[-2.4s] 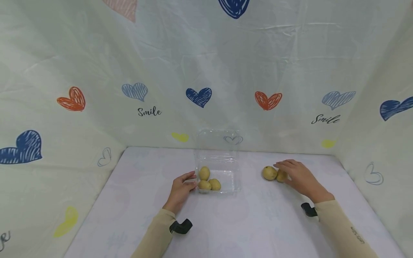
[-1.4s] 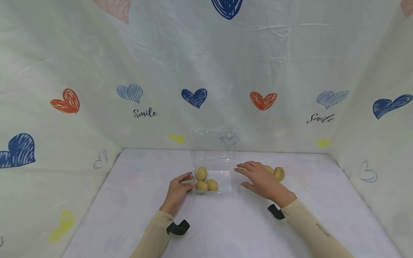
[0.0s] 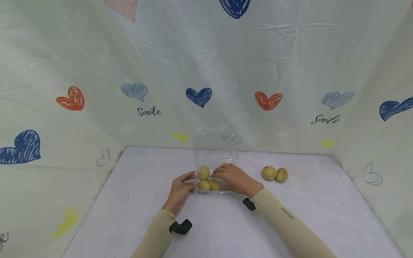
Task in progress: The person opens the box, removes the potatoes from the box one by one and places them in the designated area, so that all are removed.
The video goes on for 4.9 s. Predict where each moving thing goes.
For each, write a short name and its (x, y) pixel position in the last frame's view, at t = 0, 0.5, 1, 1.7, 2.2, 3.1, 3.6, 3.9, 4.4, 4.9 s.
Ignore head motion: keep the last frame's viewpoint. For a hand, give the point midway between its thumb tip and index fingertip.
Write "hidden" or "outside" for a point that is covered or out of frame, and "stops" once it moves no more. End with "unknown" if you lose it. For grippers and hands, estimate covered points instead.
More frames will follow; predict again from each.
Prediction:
small round yellow potato: (215, 185) (215, 185) (215, 186) (221, 180) (235, 174) (267, 179) (283, 182) (295, 182) (299, 180) (295, 178)
right hand: (214, 186) (212, 188) (210, 189) (219, 182) (233, 177) (267, 183) (284, 185) (294, 185) (299, 183) (294, 180)

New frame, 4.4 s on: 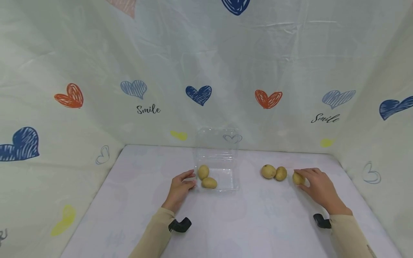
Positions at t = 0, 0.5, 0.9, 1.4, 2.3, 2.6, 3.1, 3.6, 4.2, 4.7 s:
right hand: (298, 181) (294, 179) (291, 178) (291, 177) (284, 173) (269, 174) (246, 177) (226, 178) (214, 182) (210, 186)

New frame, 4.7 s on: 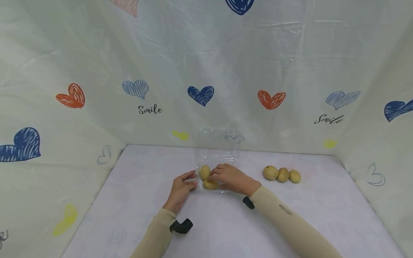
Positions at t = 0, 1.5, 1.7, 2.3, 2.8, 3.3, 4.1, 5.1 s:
oblong yellow potato: (211, 184) (213, 185) (216, 184) (231, 174) (247, 174) (263, 182) (274, 190) (273, 188)
right hand: (212, 187) (210, 186) (213, 185) (229, 177) (245, 177) (261, 185) (274, 193) (272, 191)

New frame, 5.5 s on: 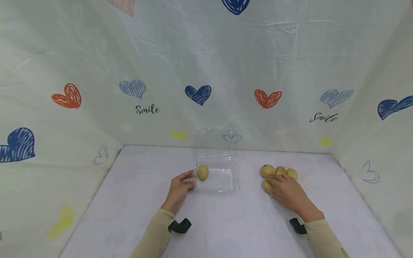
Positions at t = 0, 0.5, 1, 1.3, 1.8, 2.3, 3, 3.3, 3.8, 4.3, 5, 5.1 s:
oval yellow potato: (203, 172) (203, 172) (203, 172) (203, 172) (203, 172) (203, 172) (202, 173) (202, 173) (204, 174) (204, 176) (208, 178) (210, 178)
right hand: (269, 189) (267, 186) (252, 183) (240, 181) (220, 178) (208, 175) (203, 176) (201, 177) (201, 177) (202, 178) (204, 179) (206, 179)

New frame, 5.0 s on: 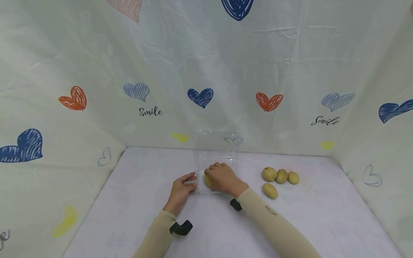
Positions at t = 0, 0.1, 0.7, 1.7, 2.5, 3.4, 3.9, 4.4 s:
oval yellow potato: (209, 180) (212, 180) (231, 176) (261, 178) (279, 184) (286, 190) stops
right hand: (206, 181) (208, 181) (228, 179) (260, 181) (278, 188) (285, 193) stops

